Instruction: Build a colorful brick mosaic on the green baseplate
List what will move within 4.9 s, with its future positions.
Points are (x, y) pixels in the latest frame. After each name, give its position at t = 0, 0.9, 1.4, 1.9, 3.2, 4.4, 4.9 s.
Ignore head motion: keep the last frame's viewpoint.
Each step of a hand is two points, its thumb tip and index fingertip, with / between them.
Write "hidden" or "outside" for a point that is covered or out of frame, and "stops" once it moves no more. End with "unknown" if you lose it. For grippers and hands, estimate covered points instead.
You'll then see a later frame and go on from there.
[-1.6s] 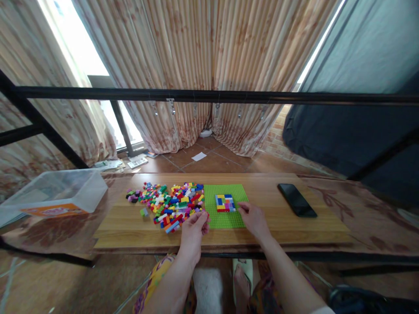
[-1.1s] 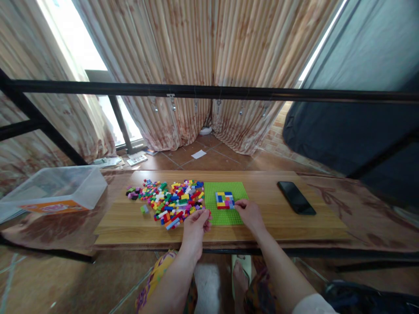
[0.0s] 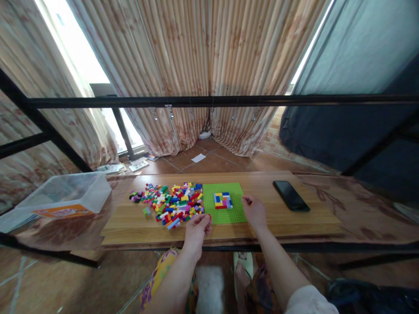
grey brick: (147, 210) (147, 210) (147, 210) (147, 210) (148, 211) (223, 186) (233, 183)
lime green brick: (145, 213) (145, 213) (145, 213) (145, 213) (146, 215) (220, 188) (214, 192)
left hand: (212, 214)/(210, 217) (210, 217)/(210, 220) (213, 216)/(213, 214) (214, 216)/(217, 212) (145, 220)/(147, 207) (222, 192)/(225, 183) (215, 187)/(220, 188)
right hand: (243, 200)/(241, 199) (248, 214)/(244, 211) (236, 207)/(232, 207) (214, 213)/(210, 212) (205, 209)/(203, 208) (227, 180)/(222, 184) (237, 181)/(236, 180)

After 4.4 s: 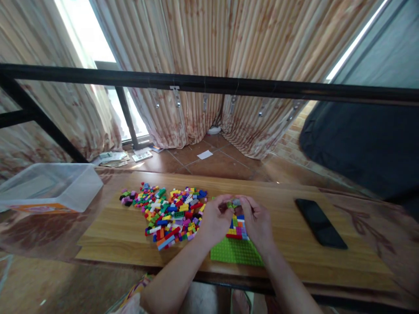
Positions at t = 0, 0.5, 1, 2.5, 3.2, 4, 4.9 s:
grey brick: (236, 203) (249, 199) (249, 205) (228, 214) stops
lime green brick: (231, 206) (223, 210) hidden hidden hidden hidden hidden
left hand: (233, 212)/(238, 200) (225, 204)/(231, 206) (228, 211)/(229, 208) (223, 220)/(230, 220) (225, 210)/(228, 215) stops
right hand: (242, 198)/(234, 199) (254, 199)/(253, 197) (247, 207)/(246, 204) (232, 214)/(228, 214) stops

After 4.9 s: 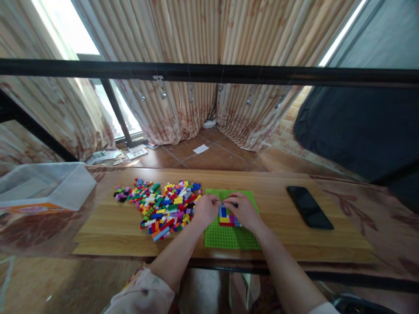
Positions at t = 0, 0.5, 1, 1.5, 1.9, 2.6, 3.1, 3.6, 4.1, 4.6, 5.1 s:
lime green brick: hidden hidden hidden hidden hidden hidden hidden (243, 199) (256, 195) (252, 197) (246, 199)
left hand: (218, 202)/(222, 204) (215, 188)/(223, 194) (218, 195)/(223, 195) (220, 204)/(223, 200) (221, 207)/(226, 202) (223, 215)/(228, 204) (226, 218)/(228, 204) (217, 211)/(220, 203) (185, 195)/(186, 193) (187, 197)/(187, 195) (188, 198)/(190, 197)
right hand: (225, 203)/(222, 203) (228, 198)/(224, 194) (240, 195)/(237, 194) (234, 202)/(231, 203) (232, 200)/(229, 204) (231, 201)/(228, 204) (232, 202)/(229, 204) (233, 193)/(231, 195) (246, 188)/(242, 191) (242, 190)/(240, 192) (237, 192)/(235, 194)

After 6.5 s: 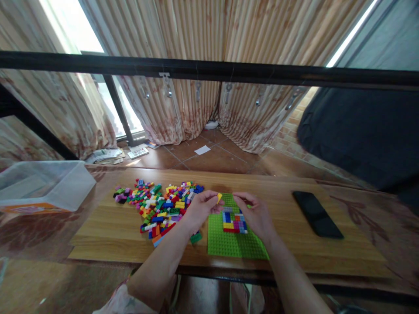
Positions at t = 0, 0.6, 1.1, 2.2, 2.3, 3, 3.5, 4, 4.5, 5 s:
yellow brick: (219, 197) (228, 200) (249, 207) (240, 211) (240, 212) (241, 212) (241, 212) (241, 212) hidden hidden
left hand: (222, 198)/(221, 199) (231, 200)/(233, 198) (220, 202)/(223, 200) (227, 216)/(239, 208) (228, 221)/(241, 211) (231, 223)/(241, 215) (213, 203)/(221, 194) (179, 191)/(185, 186) (196, 185)/(197, 178) (193, 191)/(199, 189)
right hand: (236, 198)/(232, 196) (229, 207)/(226, 197) (251, 210)/(248, 204) (243, 215)/(236, 210) (243, 216)/(236, 209) (242, 216)/(236, 209) (251, 202)/(245, 200) (242, 204)/(238, 203) (229, 202)/(224, 201) (223, 201)/(219, 201)

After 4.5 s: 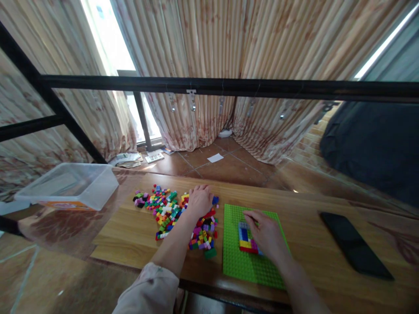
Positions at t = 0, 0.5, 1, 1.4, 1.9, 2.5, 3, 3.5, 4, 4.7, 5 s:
yellow brick: hidden hidden hidden hidden hidden (237, 216) (253, 218) (259, 223) (266, 228) (262, 229) hidden
left hand: (212, 195)/(213, 188) (209, 201)/(215, 200) (190, 209)/(196, 210) (190, 220)/(197, 216) (192, 220)/(197, 219) (234, 216)/(237, 217) (251, 219)/(253, 207) (256, 225)/(258, 211) (243, 222)/(250, 218) (248, 239)/(264, 231) (251, 240)/(264, 234)
right hand: (247, 217)/(241, 215) (241, 215)/(236, 215) (239, 216)/(233, 216) (239, 217)/(234, 218) (250, 214)/(244, 212) (257, 216)/(252, 211) (257, 223)/(254, 222) (258, 228)/(252, 216) (266, 235)/(261, 224) (262, 236)/(257, 227) (262, 235)/(256, 228)

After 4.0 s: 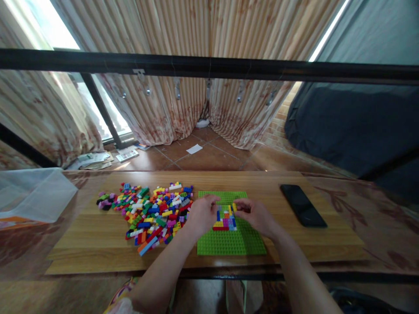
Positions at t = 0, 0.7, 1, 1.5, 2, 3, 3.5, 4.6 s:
light blue, orange and red brick cluster: (148, 245) (148, 245) (148, 245) (148, 245) (145, 246) (140, 249) (144, 235) (195, 194)
left hand: (214, 206)/(221, 201) (219, 221)/(233, 211) (222, 221)/(233, 213) (226, 223)/(232, 213) (181, 187)/(186, 178) (136, 180)/(138, 174) (141, 180)/(144, 176) (196, 204)/(203, 198)
right hand: (235, 214)/(232, 205) (232, 215)/(228, 208) (232, 214)/(227, 209) (233, 212)/(231, 203) (205, 208)/(202, 209) (145, 252)/(136, 249) (148, 236)/(139, 228) (195, 194)/(194, 190)

